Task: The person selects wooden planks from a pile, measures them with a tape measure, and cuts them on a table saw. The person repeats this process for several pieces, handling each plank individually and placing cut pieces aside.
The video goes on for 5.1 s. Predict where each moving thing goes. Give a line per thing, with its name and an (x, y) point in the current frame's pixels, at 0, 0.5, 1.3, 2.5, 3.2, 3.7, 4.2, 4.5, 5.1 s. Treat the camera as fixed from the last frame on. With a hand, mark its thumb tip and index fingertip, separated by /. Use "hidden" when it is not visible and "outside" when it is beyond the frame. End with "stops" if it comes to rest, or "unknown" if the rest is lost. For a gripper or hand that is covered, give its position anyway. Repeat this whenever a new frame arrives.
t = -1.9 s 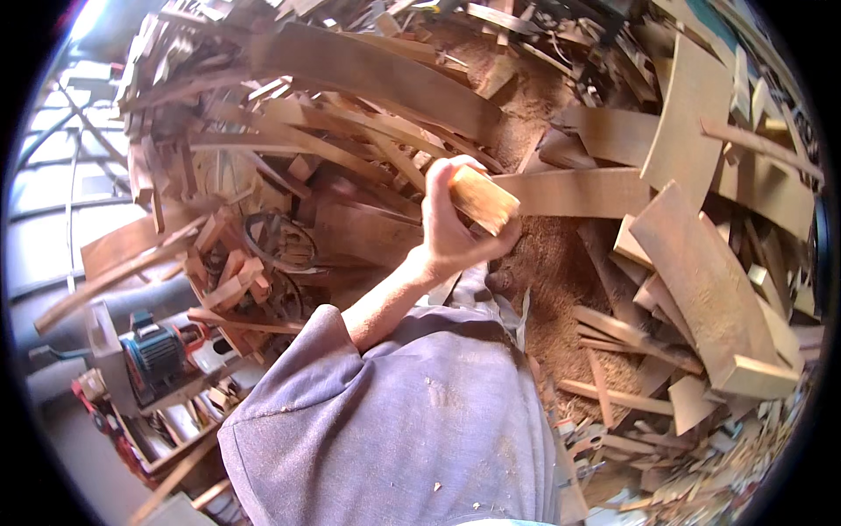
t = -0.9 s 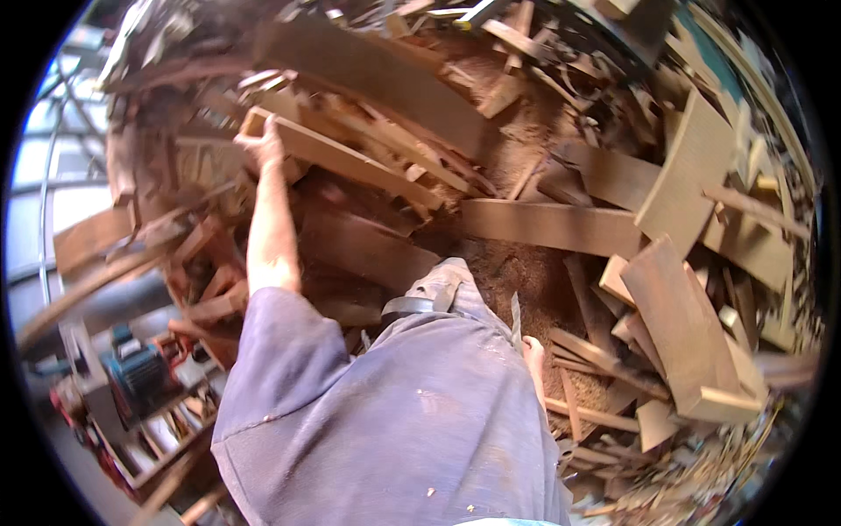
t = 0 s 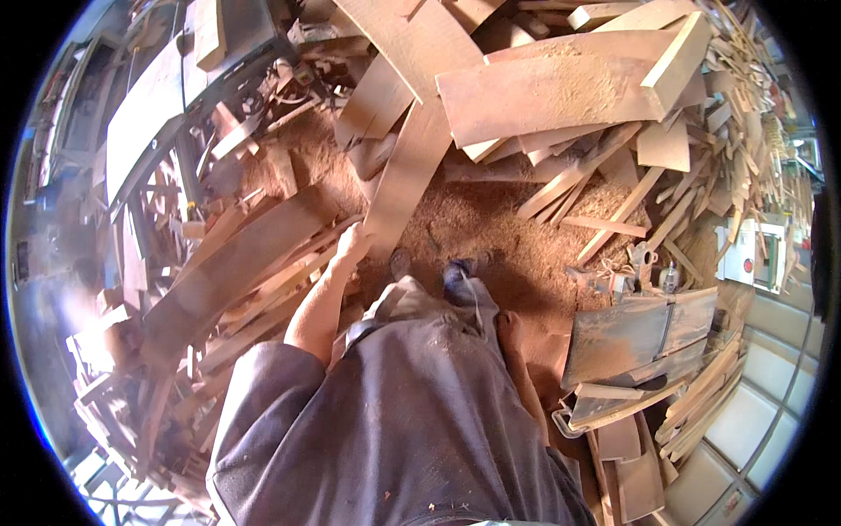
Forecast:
left hand: (377, 238)/(367, 233) (383, 275)/(372, 280) (408, 180)/(400, 181) (444, 27)/(428, 27) (465, 100)/(475, 113) (482, 92)/(472, 94) (427, 109)/(421, 107) (372, 114)/(366, 116) (378, 121)/(378, 119)
right hand: (501, 316)/(499, 315) (531, 293)/(534, 301) (532, 291)/(534, 291) (501, 295)/(502, 302) (509, 260)/(514, 262) (514, 260)/(518, 261) (516, 254)/(519, 255) stops

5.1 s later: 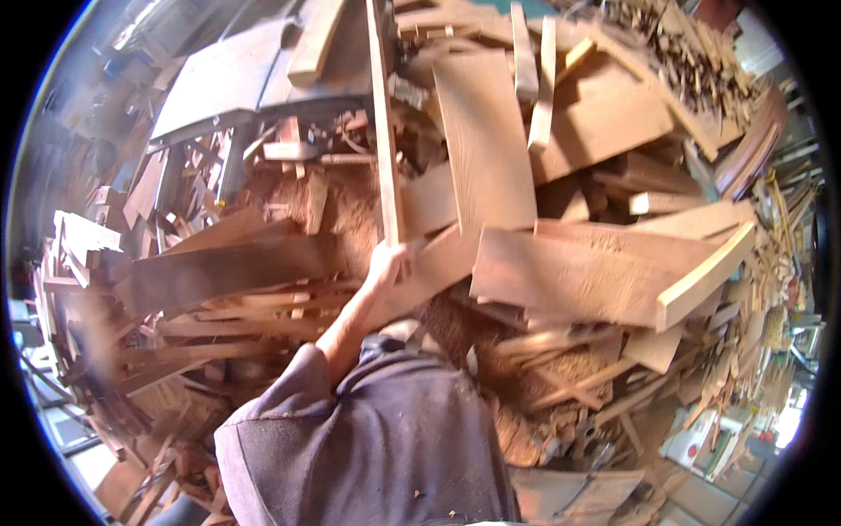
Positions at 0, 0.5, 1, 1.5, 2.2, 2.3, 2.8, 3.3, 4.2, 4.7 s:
long narrow wooden strip: (384, 125) (414, 157) (411, 147) (429, 168) (438, 243) (451, 254) (531, 330) (545, 365) (545, 351) (545, 351)
short wooden stick: (507, 524) (507, 524) (507, 524) (507, 524) (507, 524) (507, 524) (507, 524) (507, 524) (504, 525) outside
left hand: (411, 253)/(412, 249) (412, 199)/(457, 205) (425, 218)/(462, 226) (426, 204)/(448, 210) (438, 179)/(436, 180) (452, 186)/(451, 190) (555, 351)/(563, 344) (578, 377)/(577, 375) (554, 365)/(547, 363) (512, 381)/(506, 379)
right hand: (474, 388)/(477, 393) (474, 384)/(477, 386) (493, 290)/(480, 289) (481, 326)/(489, 318) (477, 438)/(490, 436) (437, 442)/(440, 442) (441, 433)/(445, 422) (442, 424)/(436, 424) (472, 506)/(458, 509) (441, 518)/(433, 523)

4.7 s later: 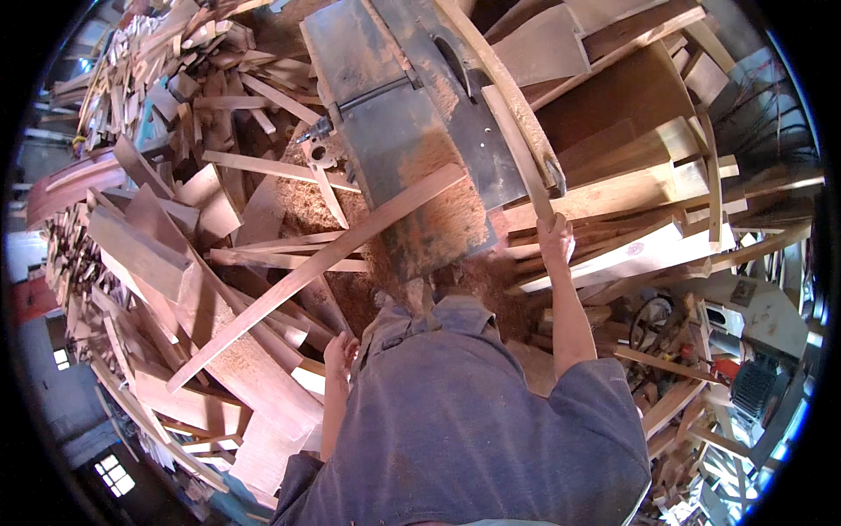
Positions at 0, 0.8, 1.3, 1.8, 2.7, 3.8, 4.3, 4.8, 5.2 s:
short wooden stick: (520, 154) (690, 182) (711, 166) stops
blue tape measure: hidden hidden hidden hidden hidden (346, 317) (322, 325) (357, 322) (373, 326)
left hand: (342, 331)/(345, 338) (354, 315)/(349, 317) (350, 334)/(351, 337) (350, 325)/(349, 330) (333, 319)/(331, 312) (339, 301)/(357, 293) (316, 316)/(325, 296) (366, 313)/(386, 291) (389, 318)/(406, 288)
right hand: (540, 218)/(555, 214) (671, 237)/(655, 241) (696, 213)/(689, 220) (475, 347)/(473, 339) (427, 339)/(430, 333) (358, 330)/(349, 309) (428, 348)/(432, 338) (383, 311)/(383, 307) (396, 318)/(401, 310)

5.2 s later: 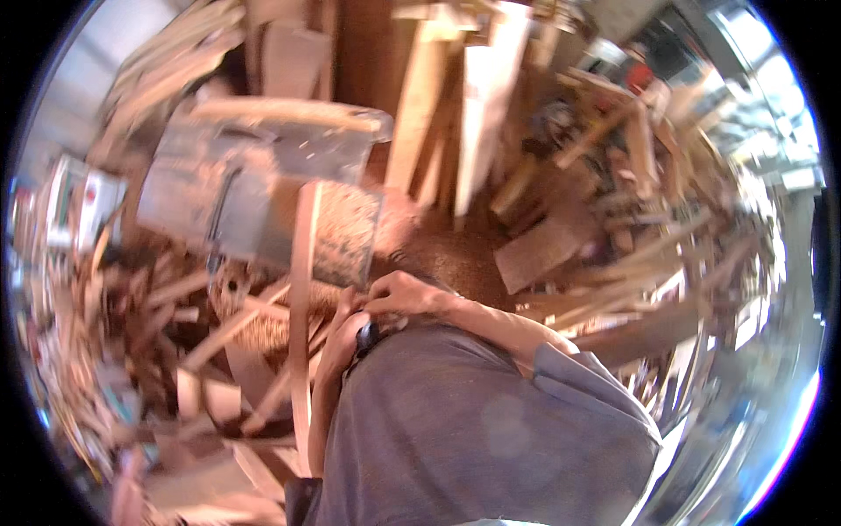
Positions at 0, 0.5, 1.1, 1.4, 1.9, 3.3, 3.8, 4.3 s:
blue tape measure: (365, 334) (328, 417) (318, 438) (316, 433) (317, 429) (337, 425) (367, 456) outside
left hand: (365, 313)/(359, 287) (329, 396)/(337, 401) (307, 421)/(312, 427) (304, 416)/(308, 420) (303, 414)/(307, 417) (323, 411)/(326, 418) (356, 438)/(357, 439) (357, 515)/(360, 516)
right hand: (370, 308)/(371, 303) (349, 183)/(358, 190) (328, 168)/(336, 167) (313, 176)/(316, 171) (299, 330)/(302, 319) (312, 332)/(313, 321) (349, 310)/(364, 305) (358, 360)/(345, 355)

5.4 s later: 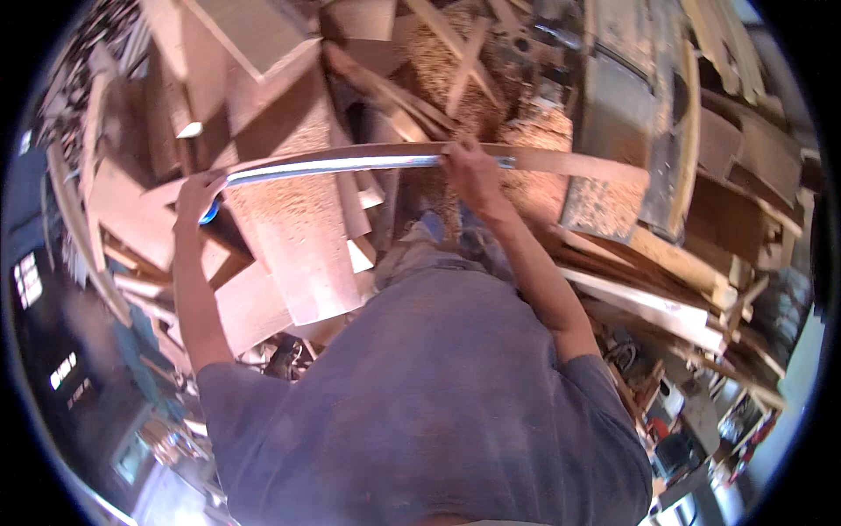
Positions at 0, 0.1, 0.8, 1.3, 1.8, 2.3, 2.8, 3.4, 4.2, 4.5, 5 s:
blue tape measure: (210, 209) (210, 208) (216, 205) (225, 199) (230, 196) (228, 197) (251, 217) (254, 201) (280, 258) (288, 249) (255, 223)
left hand: (224, 177)/(218, 188) (225, 174)/(219, 184) (232, 176)/(223, 182) (235, 176)/(226, 181) (238, 174)/(229, 181) (237, 172)/(228, 181) (266, 195)/(255, 201) (283, 179)/(273, 192) (297, 229)/(292, 235) (312, 225)/(308, 231) (282, 196)/(278, 202)
right hand: (443, 159)/(450, 154) (446, 159)/(452, 153) (328, 151)/(339, 149) (299, 152)/(317, 150) (299, 151)/(312, 149) (299, 150)/(309, 152) (296, 149)/(305, 149) (294, 151)/(301, 148) (388, 220)/(394, 225) (448, 188)/(446, 202) (460, 183)/(459, 190)

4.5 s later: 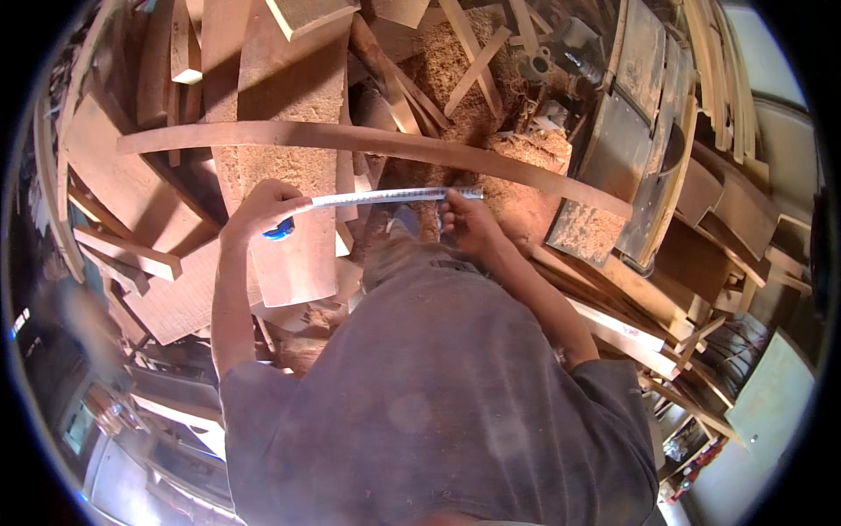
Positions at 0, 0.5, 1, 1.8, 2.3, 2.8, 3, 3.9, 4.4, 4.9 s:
blue tape measure: (279, 226) (247, 192) (262, 183) (237, 167) (231, 168) (224, 169) (227, 171) (436, 226) (476, 204) (458, 183)
left hand: (310, 205)/(302, 210) (282, 167)/(276, 173) (292, 160)/(282, 165) (263, 140)/(250, 145) (259, 141)/(242, 148) (250, 140)/(239, 142) (253, 143)/(239, 149) (288, 131)/(303, 128) (176, 132)/(186, 135) (187, 127)/(195, 140)
right hand: (454, 191)/(449, 203) (469, 188)/(466, 195) (482, 174)/(479, 178) (500, 171)/(499, 179) (497, 170)/(494, 178) (489, 166)/(487, 173) (491, 165)/(490, 172) (417, 200)/(406, 202) (463, 178)/(470, 185) (443, 157)/(447, 159)

